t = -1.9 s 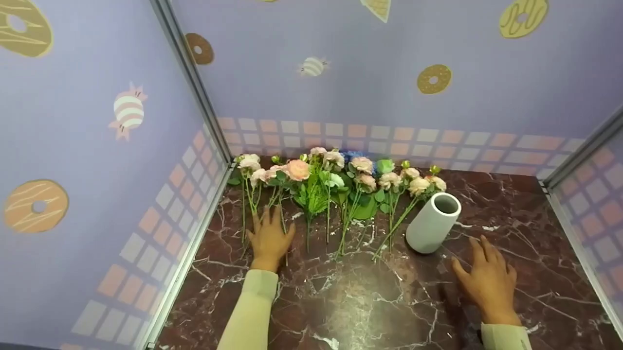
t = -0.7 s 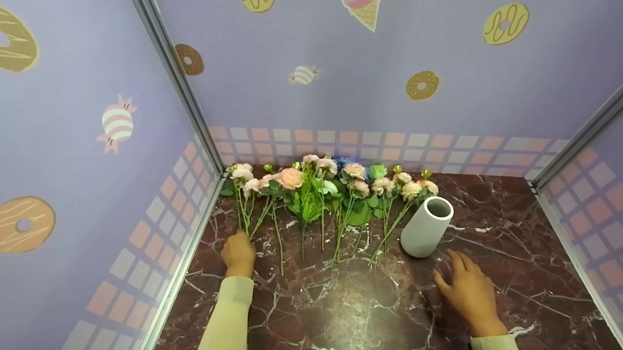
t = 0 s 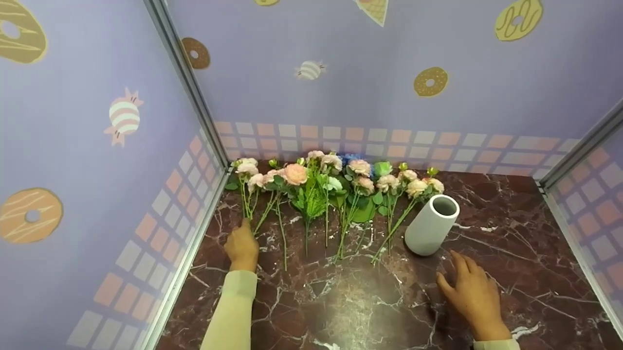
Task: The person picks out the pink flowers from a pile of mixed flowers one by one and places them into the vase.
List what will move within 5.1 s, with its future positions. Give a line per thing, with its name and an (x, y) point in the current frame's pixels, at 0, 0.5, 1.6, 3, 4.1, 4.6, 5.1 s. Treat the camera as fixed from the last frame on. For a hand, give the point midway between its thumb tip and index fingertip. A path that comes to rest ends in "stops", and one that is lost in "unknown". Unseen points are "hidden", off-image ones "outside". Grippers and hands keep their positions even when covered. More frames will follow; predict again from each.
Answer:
pale pink flower stem with bud: (250, 190) (250, 189) (247, 181) (258, 180) (266, 183) (268, 183) (273, 184)
left hand: (244, 225) (240, 229) (247, 227) (262, 228) (269, 236) (272, 237) (277, 242)
right hand: (441, 259) (441, 262) (430, 261) (424, 262) (421, 266) stops

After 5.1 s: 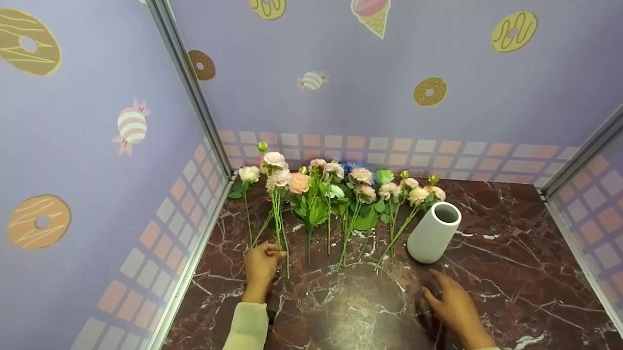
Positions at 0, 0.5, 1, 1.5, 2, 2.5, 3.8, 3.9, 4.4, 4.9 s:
pale pink flower stem with bud: (275, 192) (278, 192) (286, 194) (293, 194) (305, 196) (314, 194) (344, 199) (347, 201) (368, 205) (377, 209)
left hand: (279, 249) (283, 251) (289, 252) (296, 256) (306, 260) (314, 261) (341, 269) (344, 270) (356, 277) (365, 283)
right hand: (423, 275) (420, 272) (414, 273) (412, 270) (407, 262) (398, 254) (380, 235) (379, 233) (373, 226) (375, 225)

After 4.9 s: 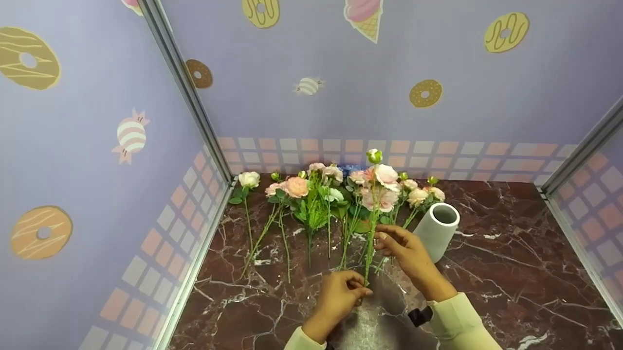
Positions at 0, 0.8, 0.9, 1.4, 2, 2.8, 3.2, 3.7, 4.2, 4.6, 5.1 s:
pale pink flower stem with bud: (376, 211) (389, 215) (389, 215) (391, 215) (487, 145) (490, 156) (474, 175) (474, 185) (469, 190) (475, 195) (473, 195)
left hand: (365, 286) (370, 287) (370, 287) (372, 282) (362, 279) (358, 282) (356, 283) (355, 283) (353, 283) stops
right hand: (374, 228) (381, 229) (382, 228) (389, 227) (471, 159) (480, 170) (468, 189) (462, 195) (456, 202) (460, 209) (460, 207)

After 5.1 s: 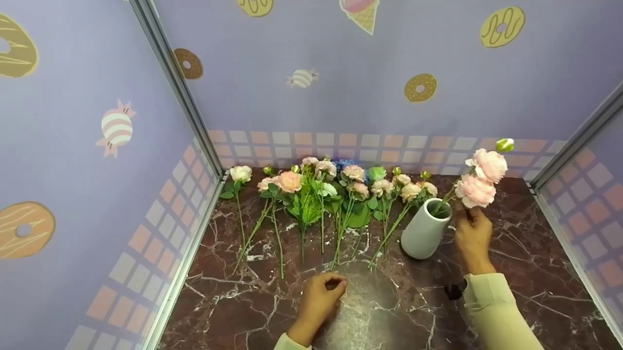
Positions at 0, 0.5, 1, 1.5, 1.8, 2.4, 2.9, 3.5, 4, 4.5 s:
pale pink flower stem with bud: (466, 190) (445, 187) (455, 188) stops
left hand: (344, 277) (343, 278) (341, 279) (307, 250) (270, 227) (249, 226) (243, 233) (243, 235) (242, 233) (247, 235)
right hand: (453, 201) (447, 203) (447, 204) (450, 223) (425, 252) (413, 262) (406, 262) (404, 266) (402, 267) (399, 270)

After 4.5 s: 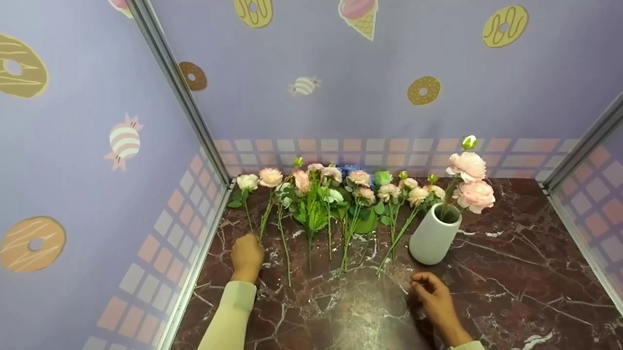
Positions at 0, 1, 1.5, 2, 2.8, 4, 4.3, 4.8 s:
peach-pink flower stem with bud: (277, 198) (282, 198) (283, 197) (288, 198) (303, 200) (326, 205) (330, 206) (343, 210)
left hand: (254, 243) (261, 242) (265, 242) (273, 246) (288, 249) (308, 256) (313, 258) (325, 263)
right hand: (408, 276) (405, 277) (403, 276) (401, 275) (397, 267) (388, 258) (386, 255) (376, 249)

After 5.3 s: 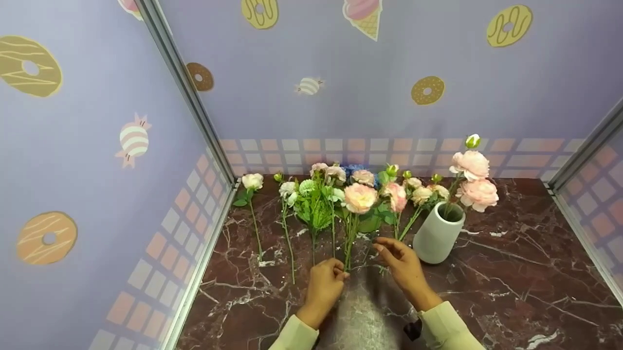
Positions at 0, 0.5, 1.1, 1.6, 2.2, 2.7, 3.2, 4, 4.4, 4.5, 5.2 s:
peach-pink flower stem with bud: (364, 214) (370, 216) (377, 219) (382, 220) (397, 221) (472, 171) (496, 145) (449, 177) (455, 176) (454, 176) (449, 185)
left hand: (342, 268) (350, 272) (358, 275) (362, 276) (369, 275) (362, 274) (357, 276) stops
right hand: (372, 240) (373, 236) (374, 232) (372, 233) (386, 229) (448, 177) (486, 145) (449, 174) (450, 178) stops

